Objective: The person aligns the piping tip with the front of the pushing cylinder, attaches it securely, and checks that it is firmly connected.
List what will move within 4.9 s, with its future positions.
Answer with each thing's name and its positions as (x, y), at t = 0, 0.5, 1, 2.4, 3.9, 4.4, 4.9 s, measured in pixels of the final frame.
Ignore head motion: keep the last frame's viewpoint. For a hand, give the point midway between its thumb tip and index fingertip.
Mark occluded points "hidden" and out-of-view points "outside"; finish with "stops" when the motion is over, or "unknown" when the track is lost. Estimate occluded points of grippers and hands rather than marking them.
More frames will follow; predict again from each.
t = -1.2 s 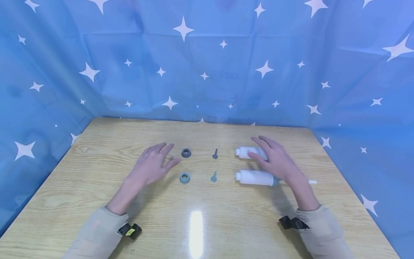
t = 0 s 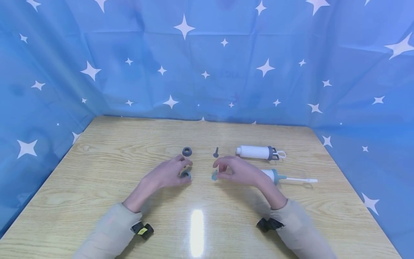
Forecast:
teal coupler ring: (187, 176) (187, 174) (199, 163) (217, 153) (224, 161) (226, 163) (225, 164)
teal piping tip: (215, 176) (214, 175) (222, 162) (224, 153) (213, 158) (216, 160) (213, 162)
left hand: (196, 173) (196, 175) (207, 165) (223, 156) (230, 163) (231, 165) (231, 166)
right hand: (220, 172) (220, 174) (227, 160) (228, 157) (231, 155) stops

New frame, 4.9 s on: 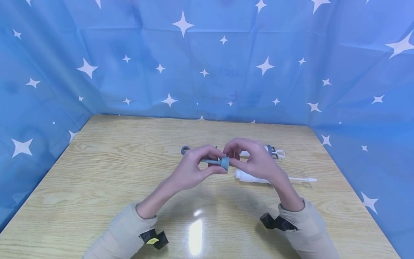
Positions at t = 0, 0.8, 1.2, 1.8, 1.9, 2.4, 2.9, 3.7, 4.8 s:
teal coupler ring: (224, 163) (222, 159) (221, 158) (222, 158) (221, 158) (221, 158) (220, 157) (219, 154) (218, 152)
teal piping tip: (212, 162) (209, 159) (208, 158) (209, 158) (208, 158) (208, 158) (207, 157) (206, 156) (205, 155)
white piping cylinder with teal cap: (257, 178) (257, 178) (257, 178) (257, 178) (257, 176) (257, 172) (253, 159) (248, 157) (244, 157)
left hand: (230, 166) (228, 162) (226, 161) (226, 161) (227, 161) (226, 161) (225, 160) (224, 157) (223, 155)
right hand: (231, 158) (235, 154) (241, 158) (256, 169) (258, 173) (257, 173) (255, 160) (250, 158) (244, 158)

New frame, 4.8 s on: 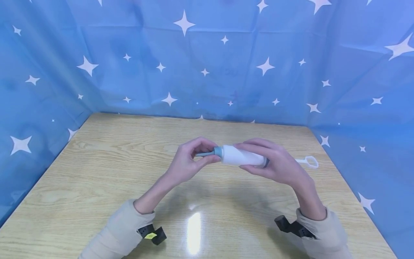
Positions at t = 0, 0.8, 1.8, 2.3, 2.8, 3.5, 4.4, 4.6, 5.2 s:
teal piping tip: (205, 154) (202, 150) stops

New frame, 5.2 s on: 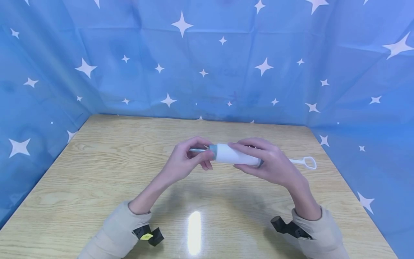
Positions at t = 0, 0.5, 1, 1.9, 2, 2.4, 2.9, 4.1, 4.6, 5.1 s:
teal coupler ring: (213, 150) (213, 151) (213, 153) (203, 147) (201, 151) (200, 164) (197, 173) stops
teal piping tip: (199, 150) (199, 151) (200, 154) (192, 147) (191, 151) (192, 164) hidden (187, 175) stops
white piping cylinder with teal cap: (239, 155) (239, 155) (239, 158) (227, 152) (225, 155) (220, 165) (217, 175) stops
left hand: (219, 151) (220, 152) (219, 157) (208, 150) (209, 154) (207, 167) (205, 177) (195, 164) (186, 152) (189, 150)
right hand: (239, 157) (238, 158) (237, 161) (244, 157) (242, 159) (237, 169) (233, 179) (231, 161) (231, 152) (221, 150)

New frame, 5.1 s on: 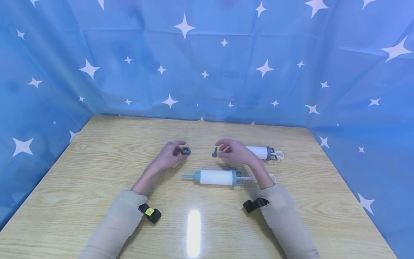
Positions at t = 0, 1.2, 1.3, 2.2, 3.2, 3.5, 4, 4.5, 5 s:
dark gray coupler ring: (186, 151) (190, 146) (193, 145) (205, 142) (210, 144) (213, 146) stops
dark gray piping tip: (215, 153) (220, 146) (221, 144) (216, 144) (214, 145) (205, 145) (203, 151) stops
left hand: (190, 150) (197, 147) (198, 146) (209, 144) (216, 146) (218, 149) stops
right hand: (222, 150) (224, 146) (224, 145) (221, 146) (222, 145) (222, 147) (222, 146) (225, 145) (239, 142)

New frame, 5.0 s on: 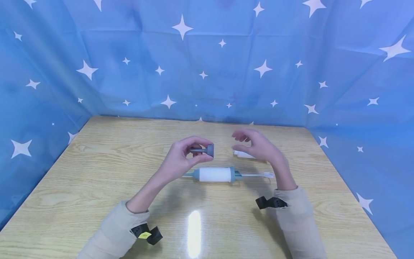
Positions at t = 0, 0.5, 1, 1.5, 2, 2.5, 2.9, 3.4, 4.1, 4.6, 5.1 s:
dark gray piping tip: (199, 150) (199, 150) (198, 149) (196, 148) (194, 146) (194, 147) (194, 148) (195, 148) (192, 146) stops
white piping cylinder with gray cap: (247, 155) (251, 152) (251, 149) (249, 135) (240, 140) (234, 147) stops
left hand: (216, 152) (215, 152) (214, 151) (213, 150) (211, 148) (212, 148) (212, 148) (212, 149) (211, 146) stops
right hand: (238, 142) (252, 148) (256, 151) (252, 136) (242, 142) (236, 150) (235, 151) (234, 152) stops

